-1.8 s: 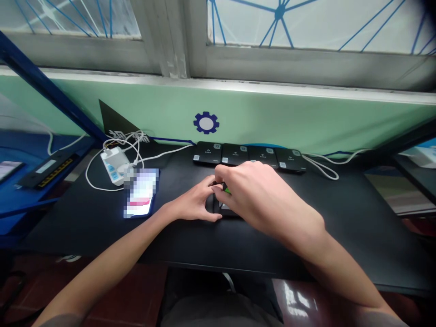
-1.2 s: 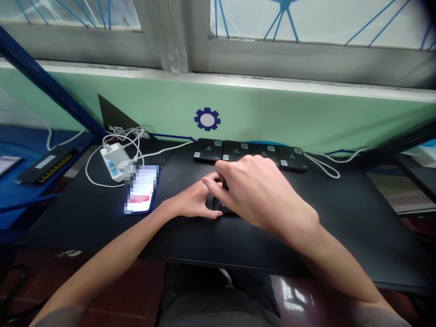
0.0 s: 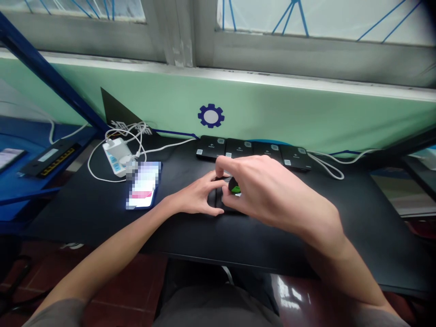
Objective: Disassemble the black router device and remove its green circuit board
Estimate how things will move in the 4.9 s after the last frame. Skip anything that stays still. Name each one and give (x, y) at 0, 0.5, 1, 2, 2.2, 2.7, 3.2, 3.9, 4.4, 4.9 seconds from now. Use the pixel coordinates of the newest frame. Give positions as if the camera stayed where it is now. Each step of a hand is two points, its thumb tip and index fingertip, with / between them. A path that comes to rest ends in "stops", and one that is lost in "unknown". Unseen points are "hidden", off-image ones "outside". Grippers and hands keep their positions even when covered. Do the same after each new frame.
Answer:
right hand: (234, 186)/(229, 187) (237, 187)/(233, 191) (228, 179)/(231, 182) (232, 185)/(229, 187) (220, 179)/(231, 179) (229, 184)/(228, 185) (228, 181)/(226, 180) (234, 181)/(226, 178) (220, 175)/(233, 182) (223, 184)/(223, 183)

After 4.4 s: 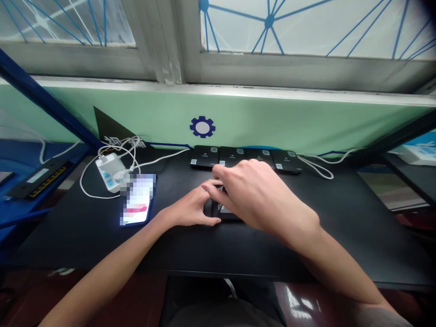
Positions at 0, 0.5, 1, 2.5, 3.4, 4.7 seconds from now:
right hand: (213, 186)/(226, 191) (216, 194)/(216, 193) (219, 187)/(211, 166) (210, 181)/(221, 181) (226, 193)/(219, 195) (221, 183)/(222, 178)

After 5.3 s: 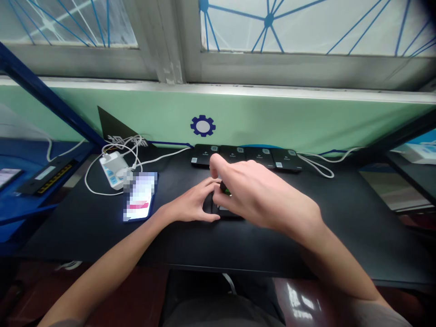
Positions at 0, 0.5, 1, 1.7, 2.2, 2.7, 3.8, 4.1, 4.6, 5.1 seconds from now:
left hand: (220, 219)/(227, 191) (220, 219)/(229, 187) (220, 219)/(229, 194) (221, 219)/(227, 194) (220, 219)/(227, 189) (221, 219)/(227, 202) (221, 218)/(224, 196) (221, 218)/(227, 193) (221, 218)/(228, 196) (221, 219)/(228, 192)
right hand: (221, 187)/(221, 186) (226, 184)/(220, 183) (207, 184)/(218, 187) (216, 184)/(217, 181) (223, 183)/(214, 177) (210, 177)/(217, 178) (224, 188)/(219, 187) (221, 187)/(220, 184) (215, 185)/(218, 182) (217, 185)/(215, 184)

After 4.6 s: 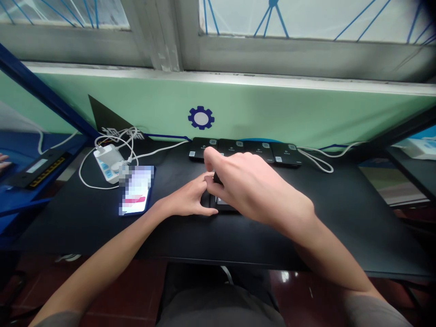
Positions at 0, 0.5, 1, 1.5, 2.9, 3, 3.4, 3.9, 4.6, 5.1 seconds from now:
right hand: (213, 179)/(215, 176) (214, 179)/(212, 178) (206, 177)/(217, 176) (212, 180)/(212, 175) (210, 175)/(220, 179) (208, 174)/(221, 180) (210, 179)/(219, 181) (209, 172)/(224, 180) (216, 176)/(217, 173) (219, 179)/(222, 181)

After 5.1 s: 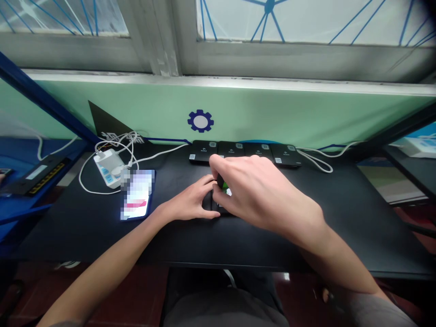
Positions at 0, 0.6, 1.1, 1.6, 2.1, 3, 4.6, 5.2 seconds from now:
right hand: (221, 182)/(223, 184) (210, 183)/(227, 191) (218, 178)/(229, 189) (223, 178)/(228, 188) (223, 177)/(229, 187) (223, 179)/(225, 184) (211, 186)/(220, 189) (222, 181)/(221, 183)

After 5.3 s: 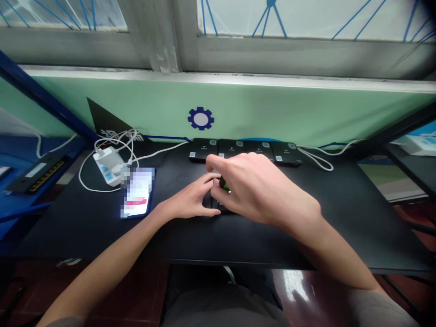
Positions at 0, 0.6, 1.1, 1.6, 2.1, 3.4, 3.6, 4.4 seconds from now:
left hand: (221, 213)/(228, 186) (220, 198)/(217, 200) (221, 198)/(216, 200) (221, 197)/(212, 200) (223, 200)/(217, 200) (222, 196)/(207, 200) (224, 197)/(207, 200) (220, 198)/(215, 200)
right hand: (223, 180)/(222, 182) (219, 180)/(220, 181) (211, 177)/(217, 180) (208, 180)/(217, 183) (209, 182)/(217, 186) (212, 186)/(224, 181) (212, 185)/(223, 178) (225, 189)/(228, 194)

